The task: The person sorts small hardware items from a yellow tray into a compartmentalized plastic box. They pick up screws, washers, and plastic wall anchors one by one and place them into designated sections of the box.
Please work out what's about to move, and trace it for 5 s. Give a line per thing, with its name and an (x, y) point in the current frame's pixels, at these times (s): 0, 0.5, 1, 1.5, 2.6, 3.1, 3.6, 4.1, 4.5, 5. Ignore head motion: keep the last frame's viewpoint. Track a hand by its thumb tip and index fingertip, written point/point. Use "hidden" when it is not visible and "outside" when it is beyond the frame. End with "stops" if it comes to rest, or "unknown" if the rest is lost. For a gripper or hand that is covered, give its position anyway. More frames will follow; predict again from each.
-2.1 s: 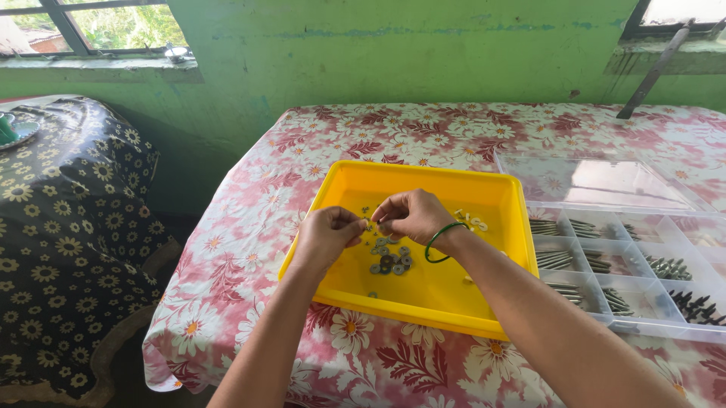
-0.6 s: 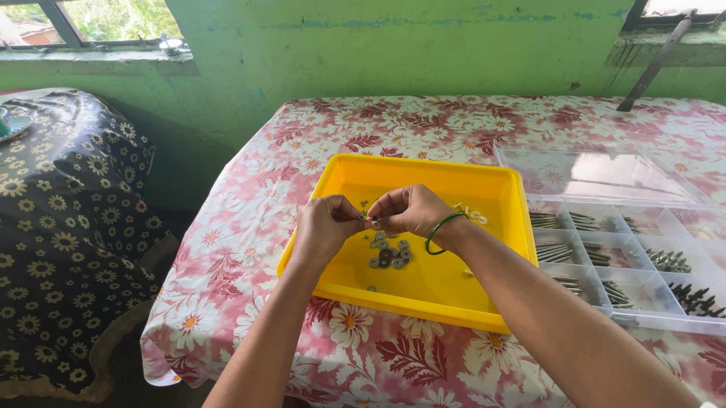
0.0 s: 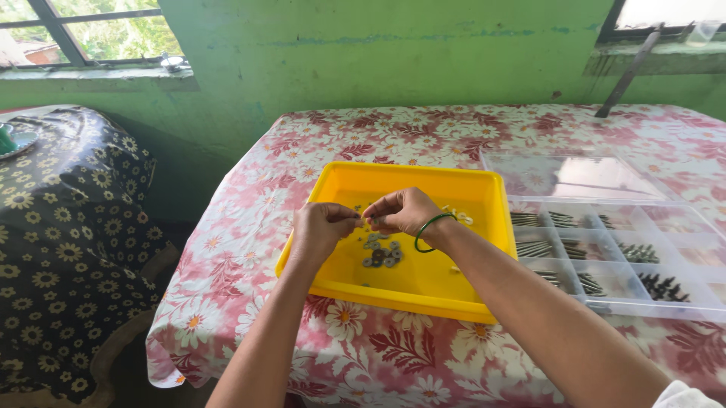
small dark screw: (368, 220) (525, 209) (715, 259) (712, 280) hidden hidden hidden hidden hidden hidden
small bunch of white-headed pins: hidden hidden hidden hidden hidden hidden (443, 209) (448, 207) (441, 199) (433, 193)
left hand: (358, 223)/(353, 216) (453, 219)/(449, 211) (657, 276)/(674, 272) (657, 277)/(667, 275) (658, 259)/(653, 241) (415, 214)/(407, 205) (384, 222)/(378, 216) (426, 212)/(425, 198) (421, 219)/(426, 212) (428, 194)/(425, 190)
right hand: (371, 222)/(367, 217) (558, 221)/(540, 208) (723, 255)/(716, 246) (721, 269)/(711, 250) (718, 255)/(708, 236) (495, 228)/(485, 220) (453, 205)/(442, 202) (451, 206)/(445, 202) (444, 199)/(439, 192) (436, 198)/(433, 190)

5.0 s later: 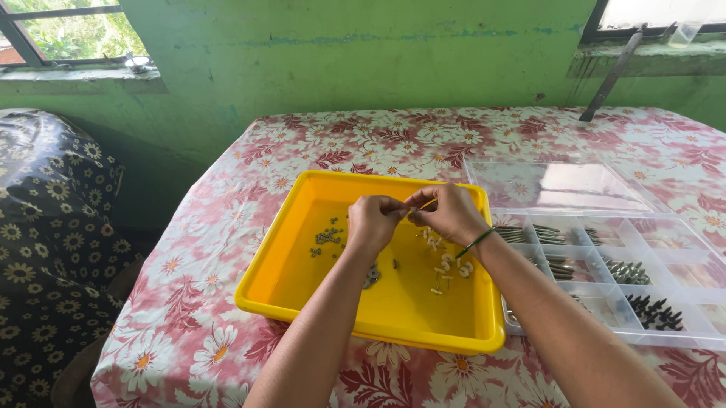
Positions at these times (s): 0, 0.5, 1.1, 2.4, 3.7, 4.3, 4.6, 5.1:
small bunch of white-headed pins: (410, 210) (407, 211) (404, 214) (445, 195) hidden hidden hidden hidden
left hand: (404, 212)/(401, 207) (404, 209)/(402, 206) (400, 209)/(397, 203) (446, 198)/(442, 188) (611, 204)/(612, 191) (414, 214)/(411, 211) (419, 231)/(418, 221) (423, 243)/(423, 231)
right hand: (413, 215)/(410, 206) (407, 214)/(409, 207) (406, 214)/(407, 207) (446, 202)/(453, 192) (646, 209)/(639, 199) (441, 223)/(426, 211) (444, 233)/(424, 231) (444, 234)/(430, 232)

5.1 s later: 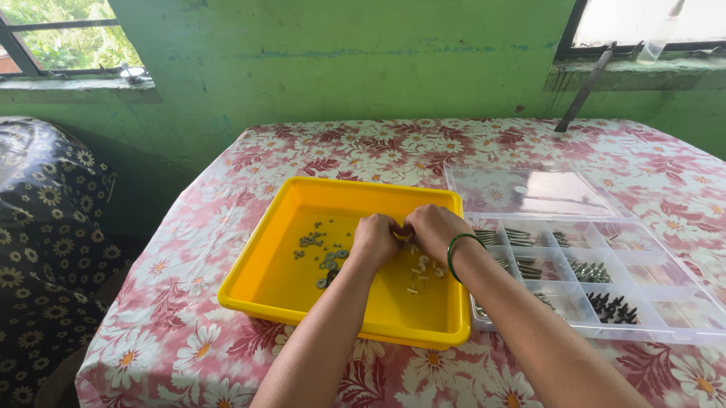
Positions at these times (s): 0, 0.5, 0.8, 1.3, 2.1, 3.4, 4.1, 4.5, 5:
small bunch of white-headed pins: hidden (403, 234) (407, 220) (407, 218) (404, 216) (618, 225) hidden hidden hidden
left hand: (402, 244)/(403, 233) (401, 239)/(397, 231) (397, 234)/(395, 228) (400, 245)/(401, 237) (404, 220)/(397, 212) (615, 230)/(615, 224) (572, 207)/(581, 195) (425, 209)/(436, 204) (411, 247)/(413, 239)
right hand: (420, 235)/(407, 233) (411, 230)/(407, 225) (412, 219)/(408, 213) (412, 218)/(409, 212) (411, 215)/(405, 208) (623, 230)/(616, 226) (616, 217)/(613, 204) (469, 209)/(463, 198) (430, 233)/(428, 235)

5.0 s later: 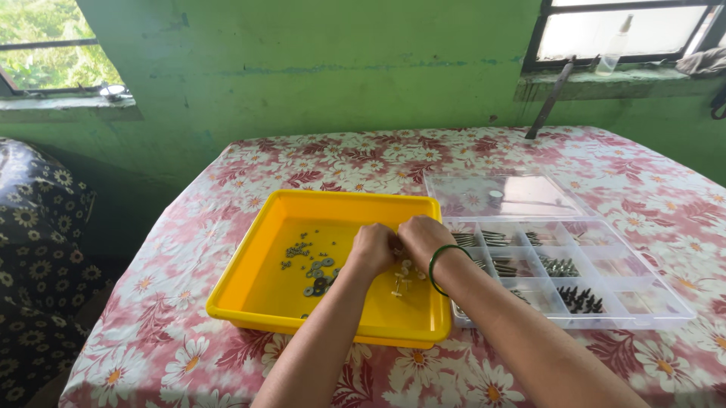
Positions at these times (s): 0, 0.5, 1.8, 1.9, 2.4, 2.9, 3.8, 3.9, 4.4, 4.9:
small bunch of white-headed pins: hidden (401, 239) (394, 223) (393, 221) (395, 217) (392, 219) (402, 217) (398, 218) (401, 214) (440, 205)
left hand: (396, 254)/(397, 246) (394, 246)/(396, 239) (390, 222)/(394, 222) (391, 223)/(394, 221) (390, 219)/(389, 215) (388, 217)/(387, 218) (395, 217)/(392, 211) (394, 217)/(391, 210) (392, 212)/(392, 209) (438, 203)/(436, 199)
right hand: (413, 239)/(411, 241) (411, 237)/(402, 235) (398, 225)/(399, 220) (397, 225)/(398, 221) (401, 218)/(398, 214) (400, 221)/(400, 217) (403, 214)/(400, 214) (402, 216)/(399, 215) (403, 218)/(399, 210) (445, 206)/(439, 201)

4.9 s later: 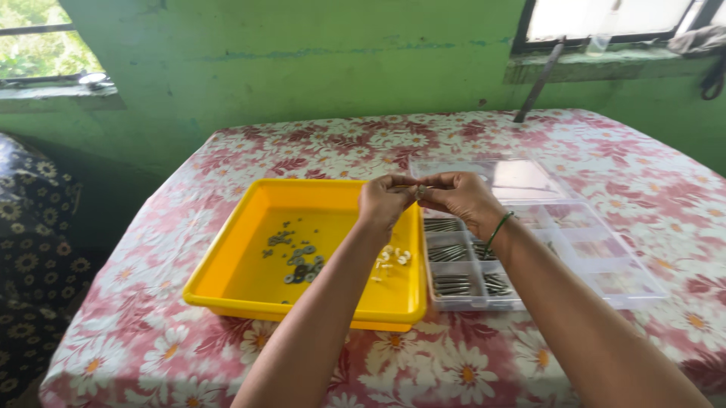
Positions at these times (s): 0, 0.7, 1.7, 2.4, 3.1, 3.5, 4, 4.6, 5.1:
small bunch of white-headed pins: (419, 190) (568, 213) hidden hidden hidden hidden hidden hidden hidden
left hand: (417, 188)/(416, 185) (565, 217)/(562, 211) (387, 210)/(389, 205) (383, 237)/(379, 228) (371, 213)/(369, 212) (374, 213)/(367, 205) (374, 205)/(370, 197) (374, 203)/(368, 198) (380, 199)/(375, 194)
right hand: (422, 191)/(418, 187) (571, 214)/(563, 209) (414, 208)/(410, 199) (392, 227)/(389, 229) (382, 209)/(380, 203) (383, 206)/(380, 202) (384, 201)/(379, 196) (383, 200)/(378, 196) (388, 198)/(384, 194)

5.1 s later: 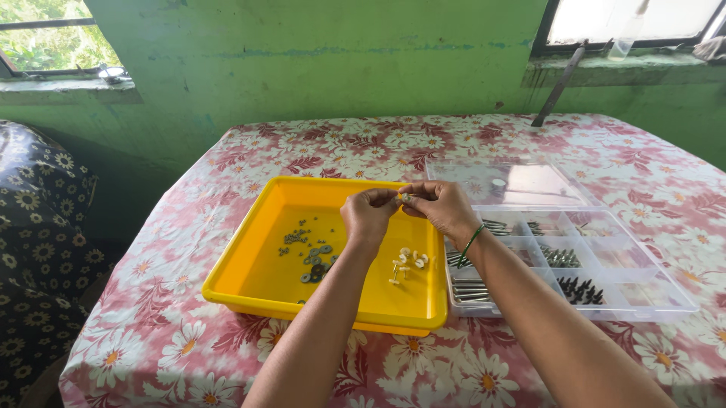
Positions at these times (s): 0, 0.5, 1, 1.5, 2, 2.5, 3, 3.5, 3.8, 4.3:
small bunch of white-headed pins: (404, 197) (544, 193) (607, 215) hidden hidden hidden hidden hidden hidden hidden
left hand: (399, 199)/(393, 194) (544, 193)/(543, 184) (596, 214)/(602, 213) (550, 189)/(553, 183) (392, 228)/(390, 219) (390, 235)/(394, 226) (394, 236)/(401, 223) (396, 228)/(397, 215) stops
right hand: (407, 198)/(402, 194) (549, 194)/(549, 191) (608, 222)/(598, 215) (566, 189)/(557, 183) (413, 242)/(404, 232) (406, 243)/(398, 247) (405, 228)/(399, 229) (400, 222)/(397, 212) stops

